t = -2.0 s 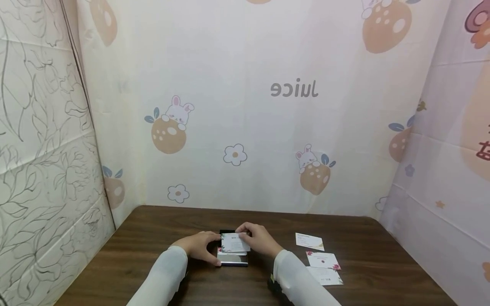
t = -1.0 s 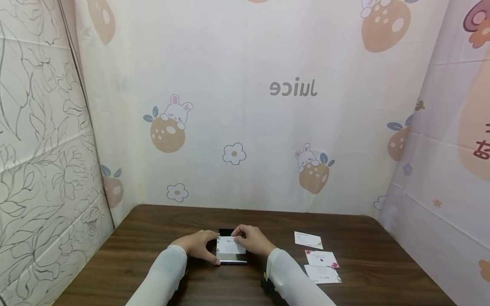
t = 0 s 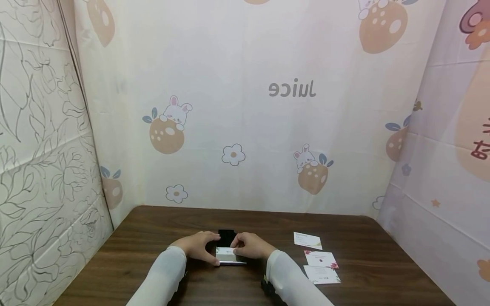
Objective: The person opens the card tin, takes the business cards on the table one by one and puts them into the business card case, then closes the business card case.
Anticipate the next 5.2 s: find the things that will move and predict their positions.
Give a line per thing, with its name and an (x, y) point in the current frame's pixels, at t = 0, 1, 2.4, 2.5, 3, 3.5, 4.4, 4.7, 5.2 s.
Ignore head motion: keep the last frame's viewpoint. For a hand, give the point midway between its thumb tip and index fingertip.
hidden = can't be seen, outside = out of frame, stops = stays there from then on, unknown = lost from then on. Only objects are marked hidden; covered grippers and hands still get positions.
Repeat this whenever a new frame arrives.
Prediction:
right hand: (240, 253) (255, 241) (310, 231) (311, 233) (312, 240) (312, 241) (318, 243) (316, 240) (315, 236)

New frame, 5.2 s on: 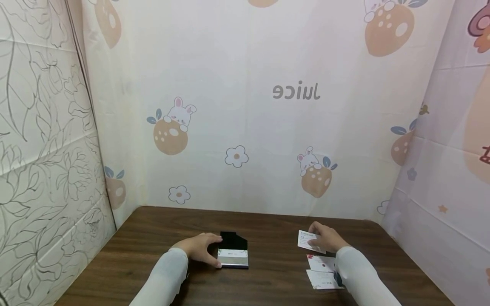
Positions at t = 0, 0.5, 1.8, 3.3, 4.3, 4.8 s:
white business card with yellow corner: (311, 241) (312, 239) (271, 233) (233, 246) (231, 253) (231, 254)
right hand: (318, 240) (322, 235) (279, 227) (240, 240) (239, 253) (240, 255)

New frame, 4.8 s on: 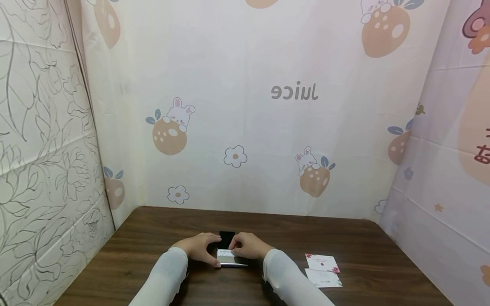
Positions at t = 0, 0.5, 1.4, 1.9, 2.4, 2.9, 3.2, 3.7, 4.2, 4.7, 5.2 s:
white business card with pink flowers: (322, 263) (322, 263) (322, 263) (322, 263) (322, 262) (322, 263) (322, 262) (323, 262) (323, 261) (311, 255) (286, 246)
right hand: (239, 254) (243, 252) (304, 250) (325, 256) (327, 264) (329, 264) (330, 263) (331, 259) (330, 255) (318, 250) (293, 239)

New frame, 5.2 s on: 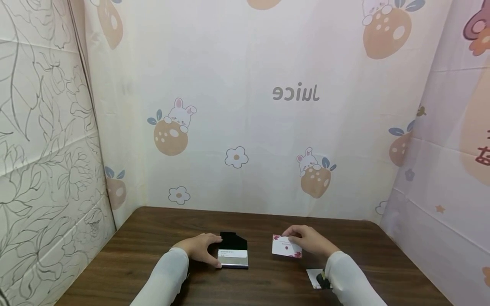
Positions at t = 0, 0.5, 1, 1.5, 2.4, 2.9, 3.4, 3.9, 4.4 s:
white business card with pink flowers: (287, 247) (260, 242) (240, 243) (233, 247) (232, 251) stops
right hand: (294, 240) (267, 236) (246, 236) (239, 239) (238, 250) (238, 254) (239, 255) (239, 254) (244, 248)

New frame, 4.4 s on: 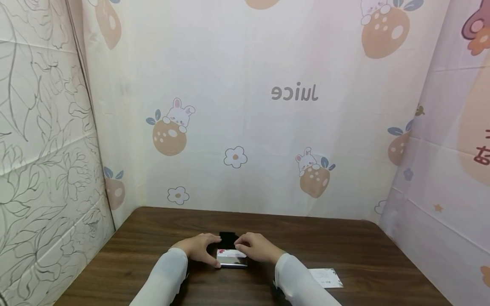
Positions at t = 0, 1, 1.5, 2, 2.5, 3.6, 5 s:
white business card with gray floral edge: (325, 278) (325, 278) (325, 278) (323, 278) (323, 277) (323, 275) (300, 254)
right hand: (242, 248) (305, 259) (323, 269) (330, 277) (331, 279) (329, 275) (306, 248)

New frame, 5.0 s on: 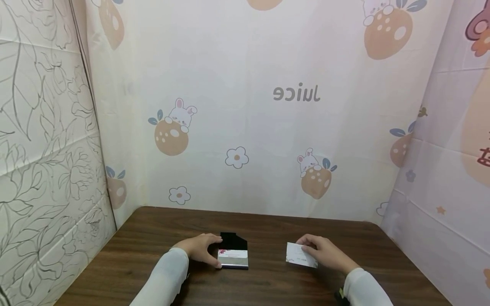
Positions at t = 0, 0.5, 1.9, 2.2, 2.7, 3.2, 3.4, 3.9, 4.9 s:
white business card with gray floral edge: (302, 255) (271, 246) (232, 248) (232, 249) (230, 254) stops
right hand: (307, 249) (277, 238) (238, 244) (239, 246) (239, 256) (244, 254) (248, 254) (255, 260) (254, 262)

